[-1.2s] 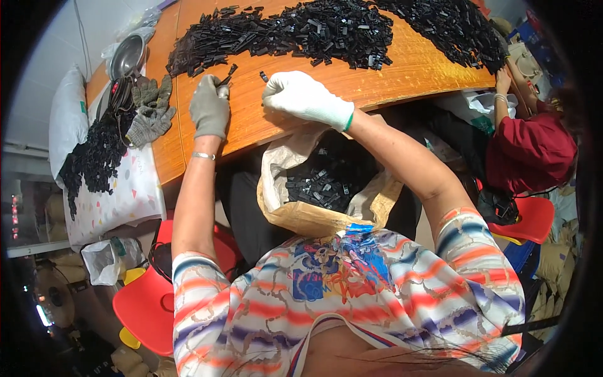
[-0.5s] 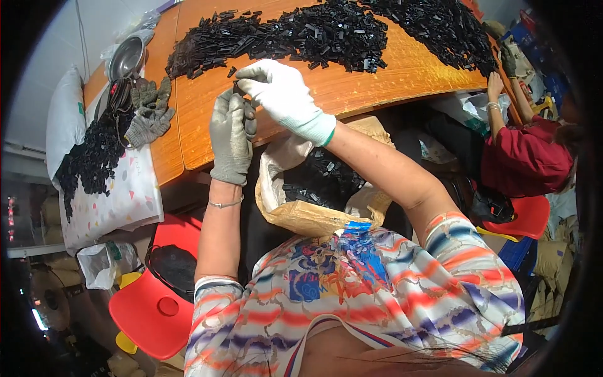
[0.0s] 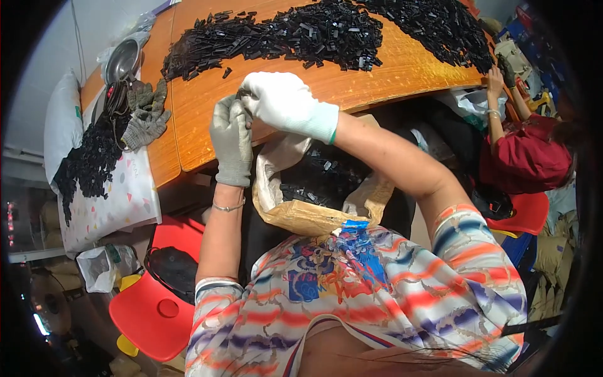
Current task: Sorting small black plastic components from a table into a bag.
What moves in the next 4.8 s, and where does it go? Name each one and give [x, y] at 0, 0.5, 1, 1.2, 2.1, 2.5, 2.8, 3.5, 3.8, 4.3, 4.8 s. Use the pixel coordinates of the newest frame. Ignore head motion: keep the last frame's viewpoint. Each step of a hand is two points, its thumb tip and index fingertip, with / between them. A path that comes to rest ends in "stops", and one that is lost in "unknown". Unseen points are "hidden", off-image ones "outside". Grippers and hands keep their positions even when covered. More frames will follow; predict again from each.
long black plastic component: [239, 95] [252, 86] [264, 77] [258, 94] hidden hidden hidden hidden hidden hidden hidden
long black plastic component: hidden hidden hidden hidden hidden [215, 68] [206, 81] [220, 91] [225, 95] [230, 97] hidden
left hand: [236, 101]/[243, 97] [235, 103]/[238, 99] [259, 82]/[268, 86] [253, 104]/[263, 105] [208, 76]/[205, 63] [212, 71]/[210, 66] [206, 81]/[210, 76] [217, 99]/[227, 91] [225, 100]/[234, 97] [226, 106]/[233, 102] [251, 83]/[262, 87]
right hand: [248, 99]/[248, 91] [249, 105]/[251, 98] [271, 74]/[273, 66] [272, 86]/[258, 83] [250, 81]/[256, 79] [262, 96]/[262, 97] [256, 88]/[259, 91] [226, 82]/[229, 76] [229, 94]/[232, 85] [234, 99]/[235, 93] [261, 79]/[262, 71]

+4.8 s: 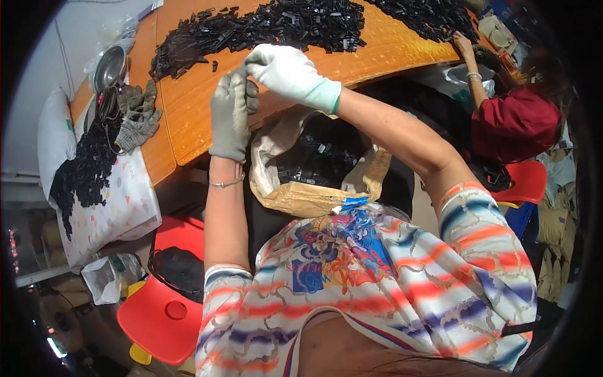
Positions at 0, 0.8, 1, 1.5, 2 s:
short black plastic component: [215, 66] [215, 66] [215, 66] [200, 75] [199, 86]
left hand: [239, 72]/[250, 75] [290, 155]/[289, 142] [215, 101]/[212, 92] [194, 75]/[193, 73] [197, 90]/[190, 88]
right hand: [248, 68]/[248, 61] [276, 115]/[281, 117] [232, 76]/[242, 79] [221, 67]/[225, 67] [235, 88]/[236, 94]

